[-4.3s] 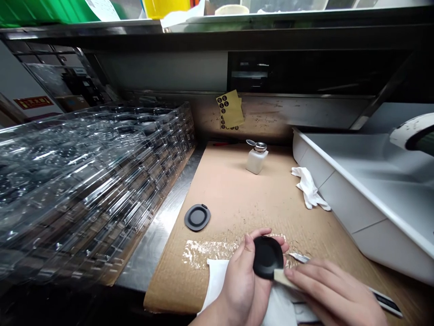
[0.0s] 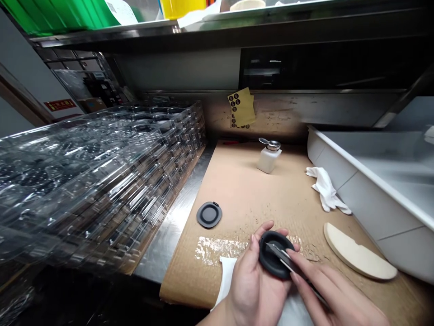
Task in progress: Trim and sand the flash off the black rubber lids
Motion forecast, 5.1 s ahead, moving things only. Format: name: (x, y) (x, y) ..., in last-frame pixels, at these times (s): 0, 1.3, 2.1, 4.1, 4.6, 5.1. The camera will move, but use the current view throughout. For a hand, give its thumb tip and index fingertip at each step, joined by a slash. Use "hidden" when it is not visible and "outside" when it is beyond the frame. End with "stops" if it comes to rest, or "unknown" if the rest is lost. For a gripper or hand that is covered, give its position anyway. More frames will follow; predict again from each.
black rubber lid: (276, 254) (276, 254) (287, 270) (296, 208) stops
black rubber lid: hidden hidden hidden hidden (313, 297) (328, 288)
silver and black utility knife: hidden (295, 273) (361, 289) hidden (361, 281) hidden
left hand: (254, 234)/(268, 225) (254, 233)/(269, 225) (265, 236)/(295, 242) unknown

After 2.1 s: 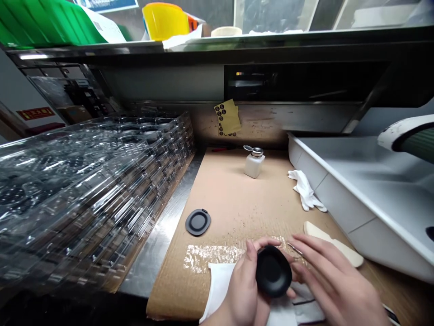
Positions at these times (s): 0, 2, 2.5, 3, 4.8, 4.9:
black rubber lid: (273, 271) (279, 210) stops
black rubber lid: hidden hidden (294, 293) (307, 283) (276, 258) (278, 261)
beige half-round sanding pad: (334, 244) (334, 244) (334, 244) (334, 244) hidden (286, 248)
silver and black utility knife: (332, 280) hidden (333, 272) hidden (346, 283) (346, 283)

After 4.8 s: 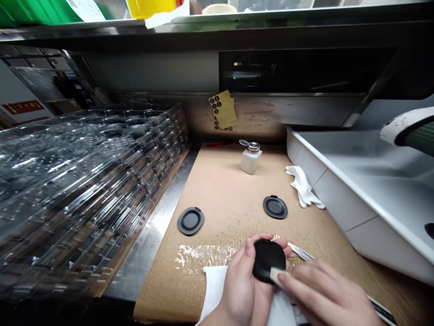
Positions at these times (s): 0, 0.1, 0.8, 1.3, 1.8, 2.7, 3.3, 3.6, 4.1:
beige half-round sanding pad: hidden (280, 250) (290, 261) (281, 287) (269, 289) (277, 264) (298, 270) (275, 277) (266, 283)
left hand: (249, 237)/(269, 237) (250, 238)/(268, 238) (247, 240)/(266, 240) (247, 239)/(264, 241) (244, 239)/(267, 237) (240, 239)/(272, 238) stops

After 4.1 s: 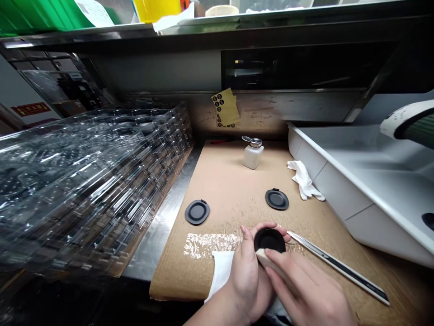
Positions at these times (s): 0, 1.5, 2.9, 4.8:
black rubber lid: (269, 244) (276, 250) (276, 251) (298, 268)
beige half-round sanding pad: (267, 260) (281, 263) (284, 236) (330, 230)
left hand: (240, 225)/(272, 227) (252, 226)/(284, 234) (257, 227)/(280, 228) (321, 299)/(314, 249)
right hand: (274, 265)/(264, 248) (293, 270)/(280, 263) (302, 246)/(285, 234) unknown

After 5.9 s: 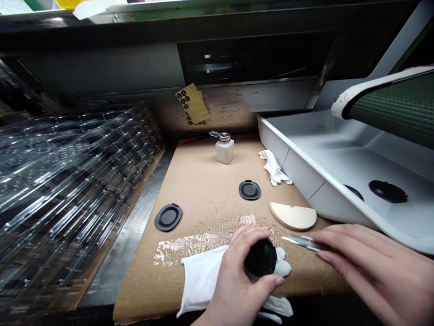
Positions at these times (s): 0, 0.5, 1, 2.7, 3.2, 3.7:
black rubber lid: (260, 257) (240, 239) (250, 229) (180, 196) stops
silver and black utility knife: (312, 244) (303, 239) hidden (294, 232) stops
left hand: (281, 281)/(272, 237) (218, 227)/(239, 217) (210, 226)/(242, 217) unknown
right hand: (328, 257)/(314, 239) (283, 244)/(278, 228) (247, 215)/(245, 213) (255, 111)/(260, 107) unknown

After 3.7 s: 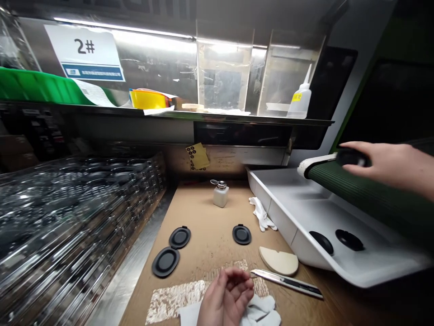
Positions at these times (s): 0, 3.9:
black rubber lid: (353, 158) (232, 288)
silver and black utility knife: (288, 283) (278, 289)
left hand: (226, 266)/(239, 272) (212, 267)/(230, 260)
right hand: (340, 164)/(348, 157) (280, 299)/(275, 279)

